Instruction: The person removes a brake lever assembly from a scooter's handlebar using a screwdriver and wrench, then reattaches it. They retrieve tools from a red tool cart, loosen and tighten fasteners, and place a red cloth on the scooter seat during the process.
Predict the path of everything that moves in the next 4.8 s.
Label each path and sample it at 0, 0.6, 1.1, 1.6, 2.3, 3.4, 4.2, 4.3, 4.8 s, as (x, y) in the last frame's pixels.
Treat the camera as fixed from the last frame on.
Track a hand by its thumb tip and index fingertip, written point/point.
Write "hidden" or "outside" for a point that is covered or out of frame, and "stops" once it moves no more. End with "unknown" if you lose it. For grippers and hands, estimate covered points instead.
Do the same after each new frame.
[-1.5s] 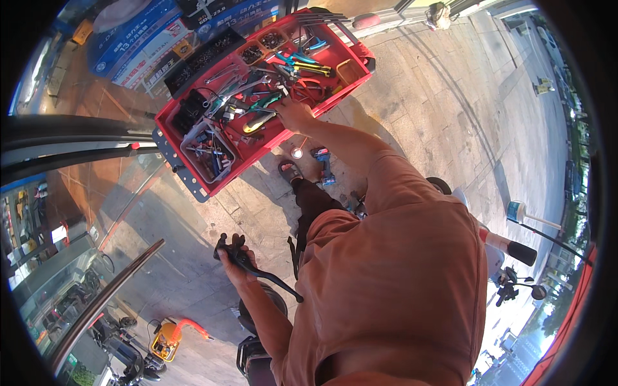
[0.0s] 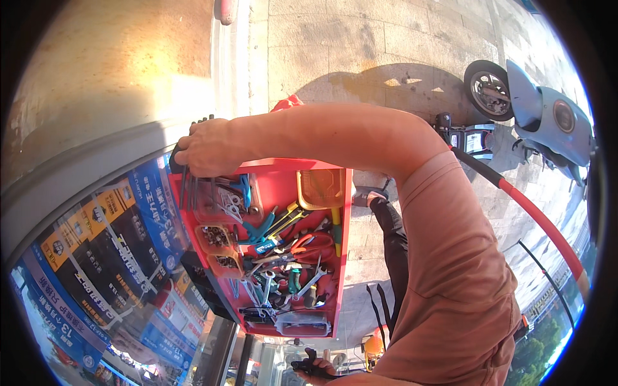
black brake lever assembly: (311, 368) (313, 364) (325, 363) (331, 363) (352, 382) (441, 375) (470, 337) (473, 329) (490, 337)
T-handle socket wrench: hidden hidden hidden (139, 204) outside (404, 375) (427, 364) (431, 371) (456, 362)
left hand: (293, 370)/(301, 361) (294, 367)/(300, 354) (304, 367)/(311, 353) (313, 370)/(315, 355) outside/(337, 382) (437, 380)/(430, 377) (469, 344)/(467, 337) (472, 336)/(467, 330) (492, 342)/(492, 333)
right hand: (207, 171)/(211, 163) (200, 168)/(195, 166) (199, 165)/(196, 162) (145, 192)/(140, 183) outside outside (399, 378)/(399, 378) (407, 382)/(408, 385) (432, 379)/(434, 373)

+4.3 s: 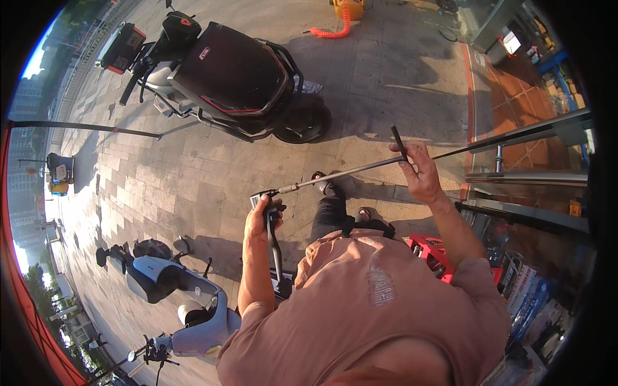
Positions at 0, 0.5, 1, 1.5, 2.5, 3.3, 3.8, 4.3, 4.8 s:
black brake lever assembly: (269, 214) (218, 192) (225, 201) (225, 207) (216, 230) (208, 232) (200, 228) (211, 224) (210, 218)
T-handle socket wrench: (348, 172) (269, 130) (243, 110) (235, 112) (199, 135) (195, 137) (204, 141) (201, 136) (191, 137)
left hand: (263, 195)/(274, 198) (209, 189)/(209, 179) (206, 198)/(217, 191) (212, 202)/(218, 199) (196, 223)/(209, 216) (186, 229)/(198, 218) (186, 224)/(193, 221) (192, 217)/(206, 208) (189, 216)/(200, 205)
right hand: (401, 161)/(397, 144) (315, 83)/(309, 89) (286, 69)/(269, 67) (258, 63)/(250, 70) (224, 96)/(208, 99) (222, 93)/(208, 95) (220, 94)/(213, 87) (214, 84)/(203, 92) (191, 83)/(180, 80)

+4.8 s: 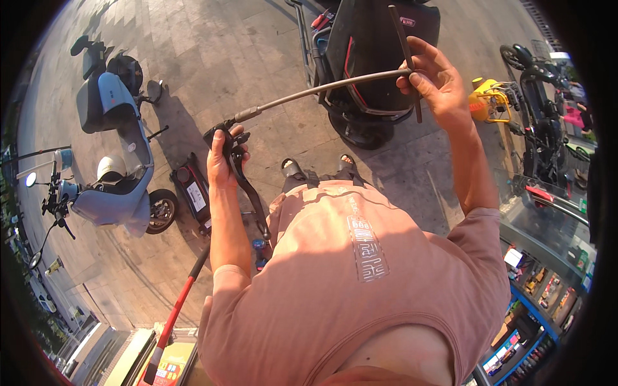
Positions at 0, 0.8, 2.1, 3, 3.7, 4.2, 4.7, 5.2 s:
black brake lever assembly: (233, 154) (267, 124) (297, 181) (299, 167) (326, 165) (303, 135) (288, 107) (290, 100)
T-handle socket wrench: (323, 88) (336, 126) (339, 236) (326, 179) (335, 180) stops
left hand: (215, 132)/(234, 127) (257, 104)/(271, 105) (314, 160)/(324, 167) (306, 160)/(303, 167) (332, 161)/(334, 157) (308, 115)/(316, 129) (292, 86)/(304, 98) (293, 78)/(306, 91)
right hand: (412, 75)/(405, 49) (297, 100)/(317, 94) (338, 241)/(336, 245) (326, 194)/(323, 194) (347, 165)/(342, 173) (326, 125)/(335, 125) (298, 85)/(310, 82) (303, 82)/(312, 76)

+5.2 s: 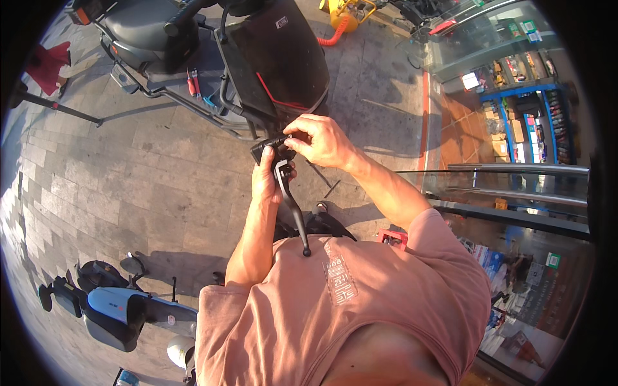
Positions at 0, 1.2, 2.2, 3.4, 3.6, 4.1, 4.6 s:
black brake lever assembly: (280, 164) (272, 208) (357, 173) (327, 162) (328, 160) (332, 161) (329, 173)
small black plastic part: hidden hidden (336, 161) (336, 161) (336, 161) (333, 166) (343, 177)
left hand: (267, 147)/(280, 145) (244, 189)/(255, 187) (333, 174)/(333, 179) (319, 168)/(317, 172) (320, 167)/(318, 171) (320, 169)/(321, 173) (311, 174)/(314, 179)
right hand: (291, 143)/(290, 133) (362, 224)/(361, 229) (364, 195)/(363, 197) (305, 139)/(302, 136) (302, 138)/(300, 135) (328, 170)/(329, 172) (339, 182)/(338, 186)

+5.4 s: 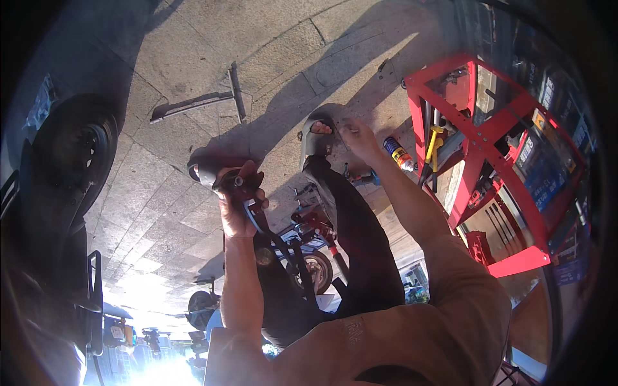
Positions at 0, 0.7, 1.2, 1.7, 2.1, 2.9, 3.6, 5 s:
black brake lever assembly: (245, 195) (507, 349) (534, 274) (530, 254) (530, 254) (530, 254) hidden hidden
silver combination wrench: hidden hidden hidden (528, 229) (528, 229) (508, 231) hidden hidden
small black plastic part: (328, 54) (391, 72) stops
left hand: (217, 193)/(240, 176) (467, 348)/(479, 274) (345, 342)/(315, 306) (373, 351)/(348, 321) (375, 360)/(352, 335) outside/(254, 367) outside unknown
right hand: (341, 130)/(344, 120) (439, 317)/(456, 301) (517, 250)/(516, 242) (511, 234)/(508, 227) (516, 237)/(515, 232) (500, 236)/(499, 232) outside unknown

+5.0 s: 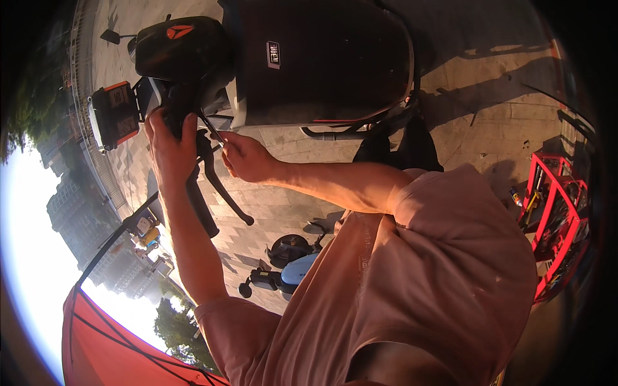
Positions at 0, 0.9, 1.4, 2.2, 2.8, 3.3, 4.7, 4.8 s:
silver combination wrench: (211, 129) (212, 124) (212, 124) (218, 100) (507, 182) (503, 281) hidden hidden
left hand: (190, 115)/(166, 106) (193, 117)/(170, 113) (194, 116)/(170, 110) (184, 106)/(162, 105) (172, 68)/(124, 57) (496, 163)/(497, 128) (556, 300)/(564, 294) (553, 295)/(564, 285)
right hand: (224, 151)/(212, 144) (230, 158)/(231, 149) (234, 159)/(238, 152) (219, 116)/(220, 117) (498, 180)/(495, 174) (504, 272)/(502, 269) unknown

